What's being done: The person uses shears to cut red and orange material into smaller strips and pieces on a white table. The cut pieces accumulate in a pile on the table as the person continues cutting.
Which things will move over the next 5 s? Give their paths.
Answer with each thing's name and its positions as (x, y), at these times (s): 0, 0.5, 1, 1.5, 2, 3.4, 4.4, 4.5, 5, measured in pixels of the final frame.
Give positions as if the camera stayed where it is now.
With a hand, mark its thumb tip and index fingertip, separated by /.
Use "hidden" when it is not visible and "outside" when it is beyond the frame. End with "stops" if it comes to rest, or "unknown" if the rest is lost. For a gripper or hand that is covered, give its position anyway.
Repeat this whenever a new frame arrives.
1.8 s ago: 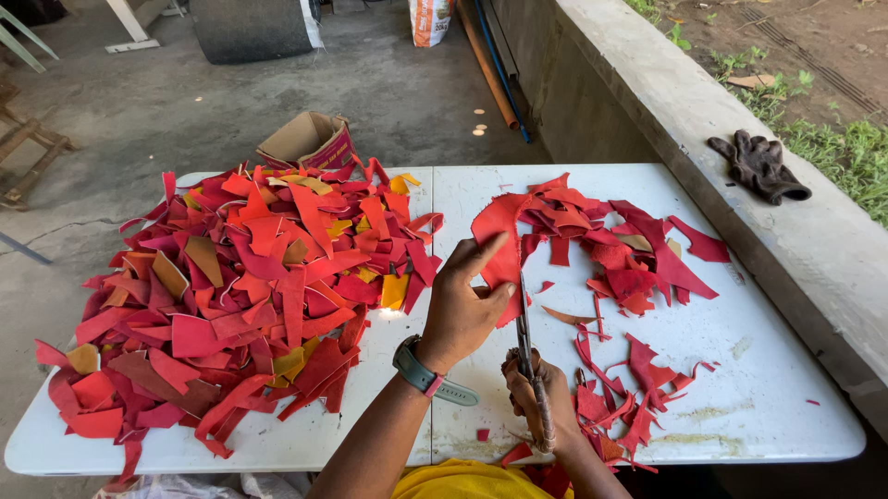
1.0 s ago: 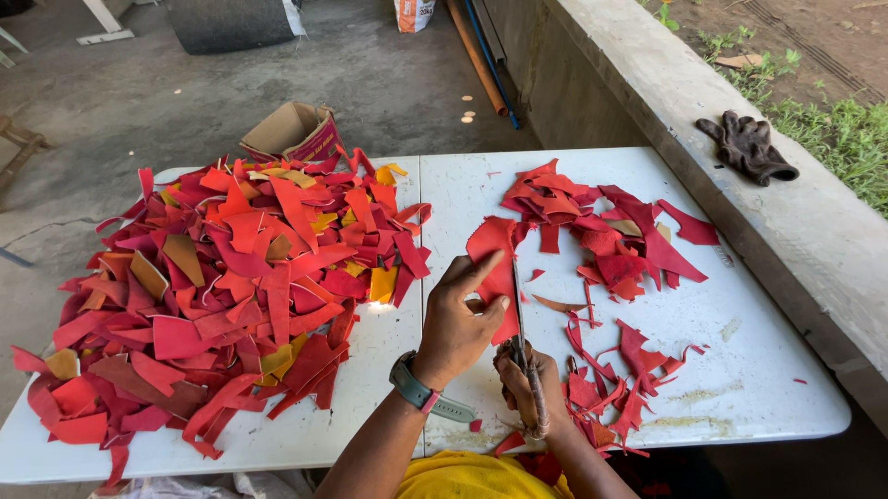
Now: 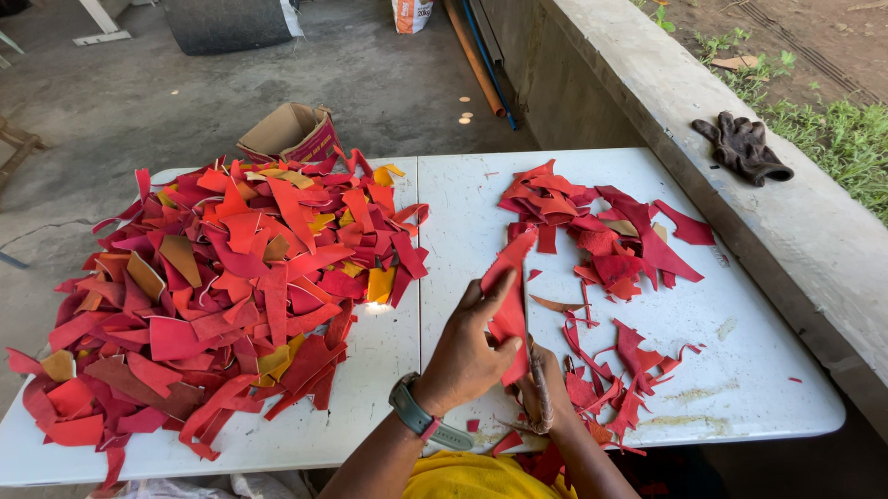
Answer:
large metal shears: (529, 344) (532, 338) (536, 343) (561, 356) (674, 355) (761, 341) (634, 314) (633, 312) (565, 331)
broad red leather piece: (508, 305) (513, 322) (516, 323) (508, 315) (393, 251) (393, 268) stops
bunch of thin red trimmings: (606, 387) (606, 387) (606, 387) (606, 387) (606, 387) (632, 387) (601, 371) stops
small dark red leather strip: hidden hidden hidden hidden hidden hidden (557, 314) (562, 329) (534, 384)
left hand: (516, 341)/(511, 267) (526, 356)/(522, 277) (527, 360)/(530, 286) (472, 345)/(529, 322) (415, 299)/(416, 243) (631, 358)/(617, 354) (548, 350)/(566, 311) (556, 356)/(570, 316) (527, 377)/(526, 362)
right hand: (507, 357)/(507, 366) (511, 364)/(502, 342) (515, 355)/(506, 364) (548, 384)/(555, 398) (646, 368)/(633, 380) (726, 346)/(722, 364) (567, 338)/(583, 328) (569, 344)/(579, 332) (539, 377)/(553, 364)

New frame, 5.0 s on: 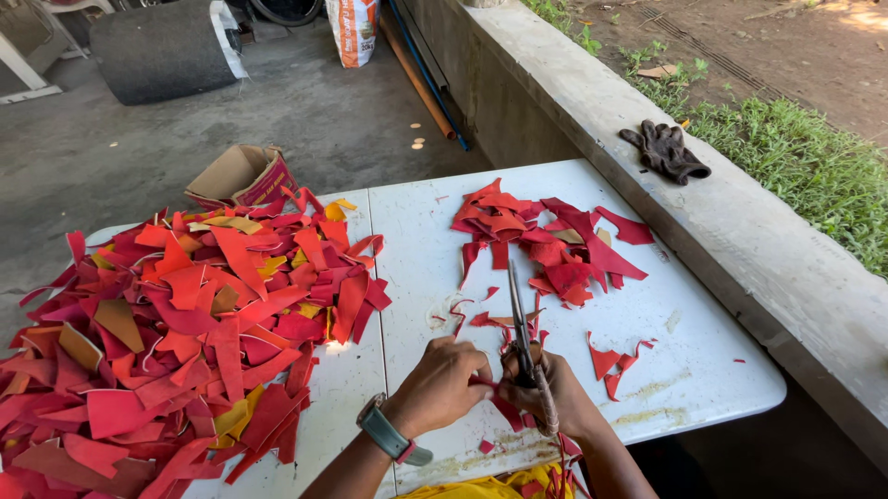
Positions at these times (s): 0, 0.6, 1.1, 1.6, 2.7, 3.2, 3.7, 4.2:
large metal shears: (523, 344) (564, 328) (532, 333) (646, 323) (706, 330) (707, 329) (702, 341) (656, 255)
bunch of thin red trimmings: (548, 381) (548, 381) (548, 381) (548, 381) (548, 381) (548, 381) (616, 392) (624, 380)
small dark red leather strip: (499, 401) (448, 311) (444, 346) (440, 378) (493, 409) (493, 409) hidden hidden
small red leather scrap: hidden hidden hidden hidden (518, 358) (484, 393) (484, 393) hidden
left hand: (491, 394)/(488, 380) (447, 325)/(447, 300) (441, 338)/(443, 321) (443, 407)/(438, 379) (509, 355)/(514, 339) (495, 370)/(474, 281) (519, 467)/(559, 364) (599, 488)/(636, 440)
right hand: (503, 392)/(515, 378) (533, 348)/(532, 361) (509, 342)/(503, 353) (615, 330)/(609, 334) (676, 336)/(672, 345) (677, 335)/(670, 344) (684, 359)/(697, 366) (661, 296)/(671, 292)

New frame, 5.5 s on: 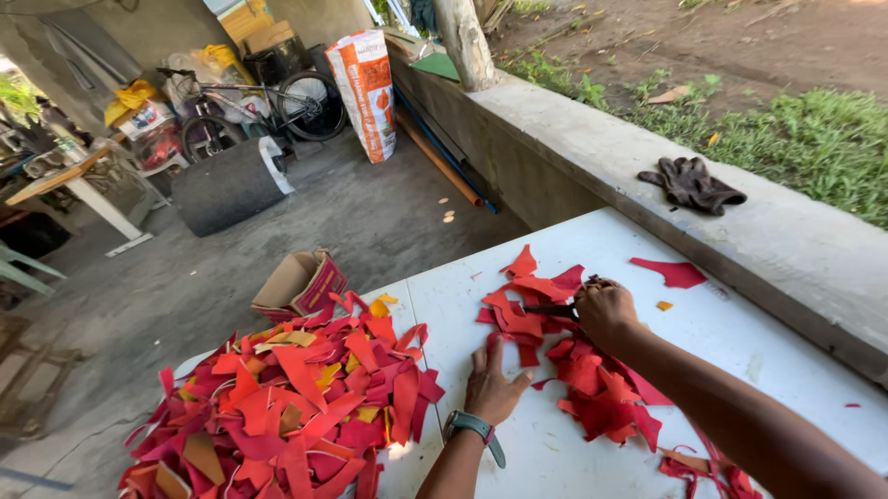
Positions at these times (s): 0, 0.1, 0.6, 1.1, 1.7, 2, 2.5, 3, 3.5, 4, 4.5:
large metal shears: (569, 310) (577, 326) (566, 274) (587, 294) (668, 448) (644, 388) (627, 380) (599, 380) (571, 391) (567, 395) (556, 406)
small heap of red leather offcuts: (572, 349) (578, 360) (590, 386) stops
curved orange-red leather piece: (522, 263) (522, 263) (513, 254) (537, 288) (501, 319) (501, 325) (500, 331) (517, 406) (481, 401) (465, 386) (480, 385)
left hand: (534, 375)/(494, 334) (540, 395)/(508, 350) (531, 451)/(512, 414) (512, 444)/(499, 425) (511, 327)/(496, 304) (521, 352)/(505, 344) (494, 350)/(492, 343) (491, 420)/(502, 412) (476, 404)/(444, 371) (463, 390)/(427, 355) (492, 414)/(483, 364)
right hand: (592, 315)/(595, 307) (593, 334)/(603, 319) (600, 287)/(599, 283) (614, 305)/(617, 298) (642, 490)/(663, 498) (618, 417)/(631, 430) (590, 410)/(603, 424) (542, 402)/(540, 399) (521, 418)/(520, 428) (526, 432)/(519, 436) (512, 452)/(518, 455)

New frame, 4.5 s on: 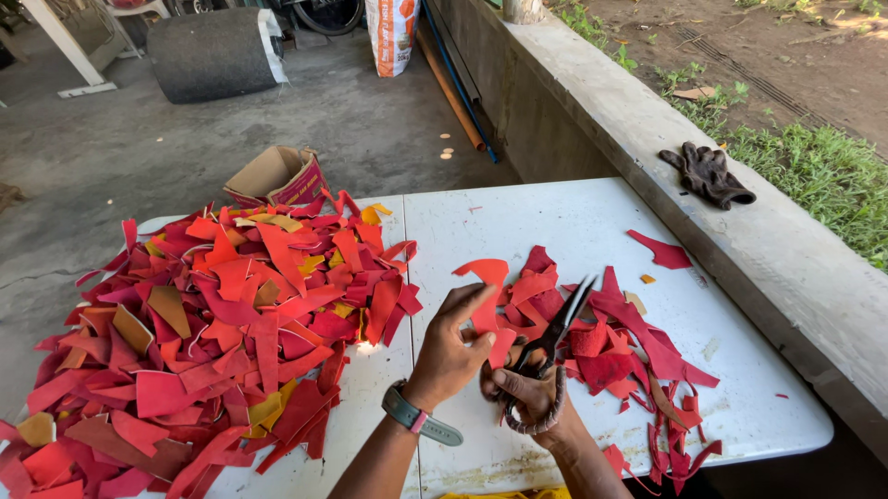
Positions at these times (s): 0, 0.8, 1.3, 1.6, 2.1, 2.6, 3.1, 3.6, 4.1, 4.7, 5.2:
large metal shears: (549, 341) (504, 369) (507, 367) (507, 367) (514, 369) (518, 373) (527, 367) (530, 370) (542, 386) (570, 375) (569, 376)
curved orange-red leather piece: (487, 305) (477, 286) (481, 284) (483, 283) (494, 305) (504, 324) (512, 342) (486, 345) (442, 327) (366, 303) (366, 303)
left hand: (489, 334)/(492, 287) (480, 311)/(478, 264) (485, 308)/(485, 258) (488, 308)/(488, 257) (498, 331)/(498, 277) (503, 346)/(501, 292) (513, 365)/(513, 312) (476, 357)/(510, 329) (441, 340)/(467, 322) (486, 395)/(506, 385) (491, 388)/(480, 370)
right hand: (499, 373)/(502, 377) (494, 407)/(491, 400) (492, 395)/(496, 404) (491, 394)/(490, 407) (495, 388)/(492, 401) (498, 388)/(494, 397) (499, 383)/(495, 388) (522, 403)/(524, 413) (528, 412)/(530, 430) (549, 392)/(551, 416) (548, 391)/(549, 414)

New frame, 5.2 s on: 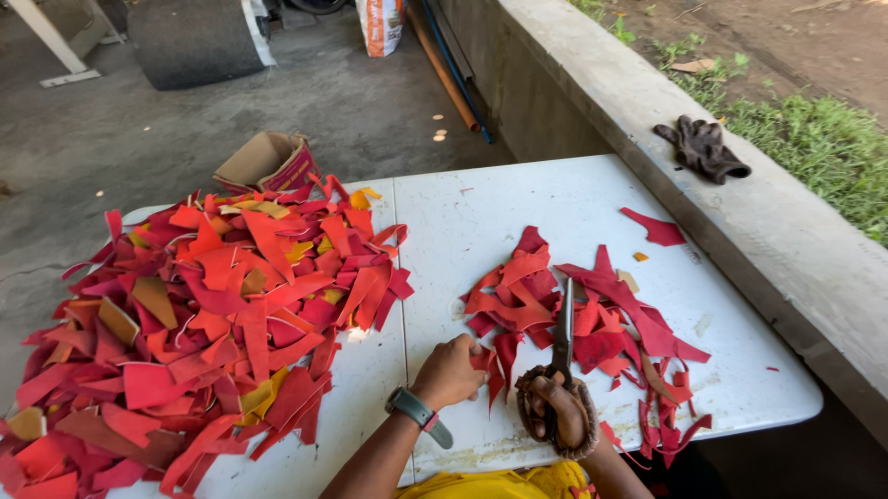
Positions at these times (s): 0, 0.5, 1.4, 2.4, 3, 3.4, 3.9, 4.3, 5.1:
large metal shears: (562, 360) (565, 355) (583, 319) (495, 353) (499, 348) (507, 354) (515, 361) (608, 362) (593, 362)
small orange-red leather piece: (483, 360) (492, 312) (478, 327) (456, 284) (475, 292) (481, 297) (479, 306) (380, 279) hidden
left hand: (485, 375)/(474, 357) (487, 336)/(482, 320) (481, 331)/(478, 324) (463, 295)/(461, 270) (480, 303)/(480, 277) (490, 313)/(493, 285) (481, 316)/(481, 291) (394, 284)/(383, 269) (506, 298)/(497, 293)
right hand: (540, 376)/(542, 399) (538, 373)/(539, 393) (524, 338)/(535, 337) (484, 387)/(486, 396) (485, 375)/(483, 376) (492, 375)/(489, 388) (499, 374)/(496, 392) (585, 373)/(580, 387) (565, 375)/(570, 401)

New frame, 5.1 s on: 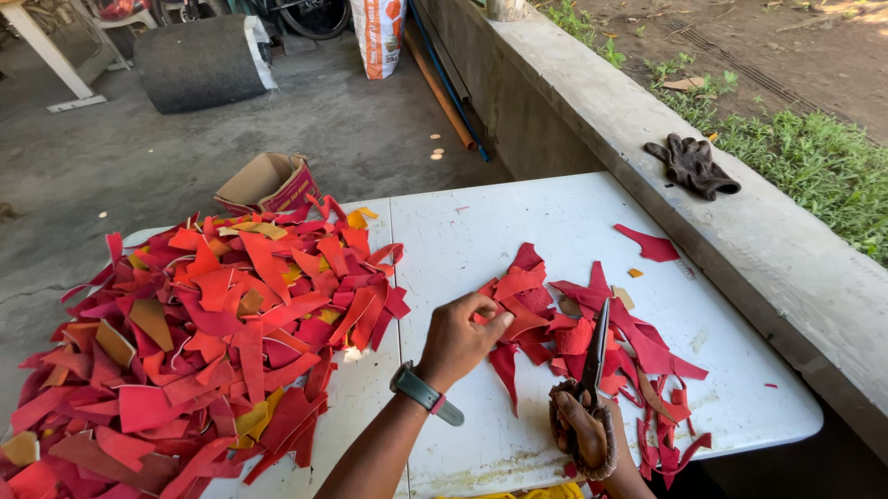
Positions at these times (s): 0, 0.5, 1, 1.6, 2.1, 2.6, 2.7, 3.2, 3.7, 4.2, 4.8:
large metal shears: (590, 380) (574, 380) (582, 379) (582, 378) (544, 389) (529, 379) (518, 378) (563, 318) (584, 320) (594, 317) (531, 374)
orange-red leather piece with hole: (513, 316) (506, 317) (494, 308) (520, 275) (506, 278) (485, 274) (462, 277) (492, 342) (505, 311) (484, 300) (447, 276)
left hand: (501, 317)/(492, 311) (506, 303)/(510, 296) (497, 344)/(503, 329) (486, 297)/(482, 268) (455, 306)/(441, 264) (439, 306)/(419, 263) (454, 299)/(439, 271) (486, 331)/(490, 320) (486, 335)/(487, 322) (471, 338)/(447, 278) (429, 307)/(416, 263)
right hand: (562, 393)/(568, 420) (545, 393)/(546, 416) (555, 392)/(557, 417) (554, 391)/(556, 399) (532, 426)/(529, 429) (509, 400)/(501, 407) (499, 402)/(491, 405) (516, 353)/(504, 343) (526, 326)/(520, 322) (568, 324)/(538, 333) (511, 398)/(509, 410)

